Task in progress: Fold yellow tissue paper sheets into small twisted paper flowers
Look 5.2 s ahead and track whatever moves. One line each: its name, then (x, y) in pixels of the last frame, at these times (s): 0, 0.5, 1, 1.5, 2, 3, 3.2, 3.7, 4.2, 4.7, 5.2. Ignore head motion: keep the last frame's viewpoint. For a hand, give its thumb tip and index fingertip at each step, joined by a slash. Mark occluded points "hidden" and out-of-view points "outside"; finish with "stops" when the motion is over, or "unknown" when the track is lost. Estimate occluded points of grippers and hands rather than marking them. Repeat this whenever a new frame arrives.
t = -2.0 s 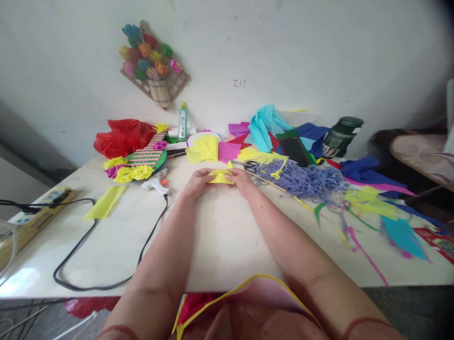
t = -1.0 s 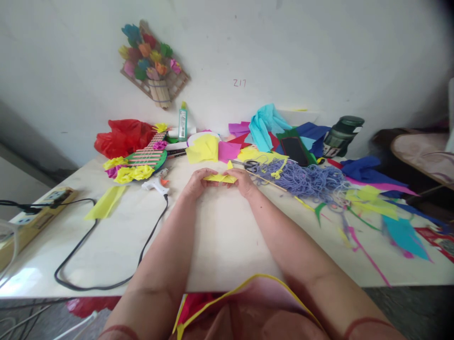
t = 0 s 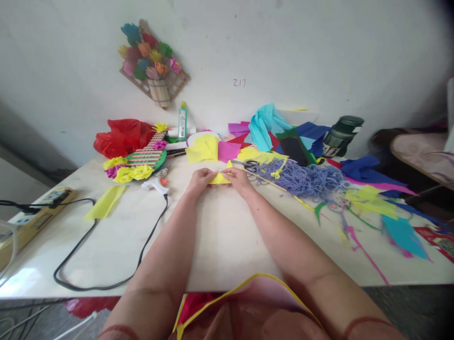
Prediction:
left hand: (219, 174)/(214, 177) (218, 176)/(215, 173) (218, 175)/(216, 173) (215, 174)/(213, 175) (211, 168)/(213, 173) (221, 177)/(217, 179) stops
right hand: (222, 175)/(221, 173) (231, 163)/(223, 171) (225, 173)/(226, 175) (228, 171)/(228, 174) (228, 171)/(229, 174) (220, 176)/(224, 178) (220, 177)/(223, 178) (222, 174)/(224, 176) stops

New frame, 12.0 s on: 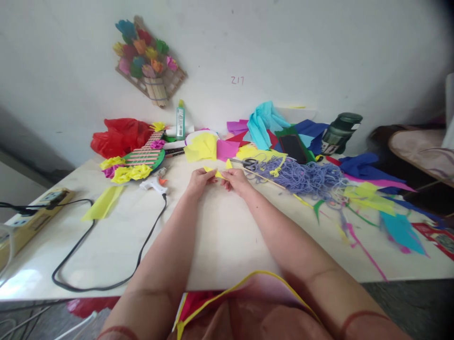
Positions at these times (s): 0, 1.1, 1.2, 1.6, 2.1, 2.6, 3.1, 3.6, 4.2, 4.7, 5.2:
left hand: (217, 171)/(215, 174) (210, 166)/(211, 170) (208, 165)/(209, 168) (219, 169)/(215, 175) (214, 167)/(211, 173) (212, 167)/(209, 172) (217, 168)/(215, 171) stops

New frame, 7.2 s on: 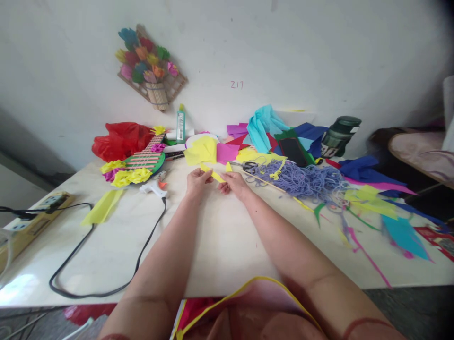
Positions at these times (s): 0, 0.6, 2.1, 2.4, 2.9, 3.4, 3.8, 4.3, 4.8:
yellow tissue paper sheet: (215, 176) (213, 175) (225, 171) stops
left hand: (213, 170)/(209, 174) (218, 174)/(215, 177) (213, 168)/(213, 172) (220, 173)/(222, 171) (230, 184)/(232, 176) stops
right hand: (219, 174)/(220, 180) (218, 178)/(219, 182) (238, 174)/(236, 174) (234, 175)/(233, 171) (232, 177)/(228, 171) (233, 178)/(228, 171) (233, 177)/(228, 170) (234, 175)/(226, 169) (235, 175)/(228, 164)

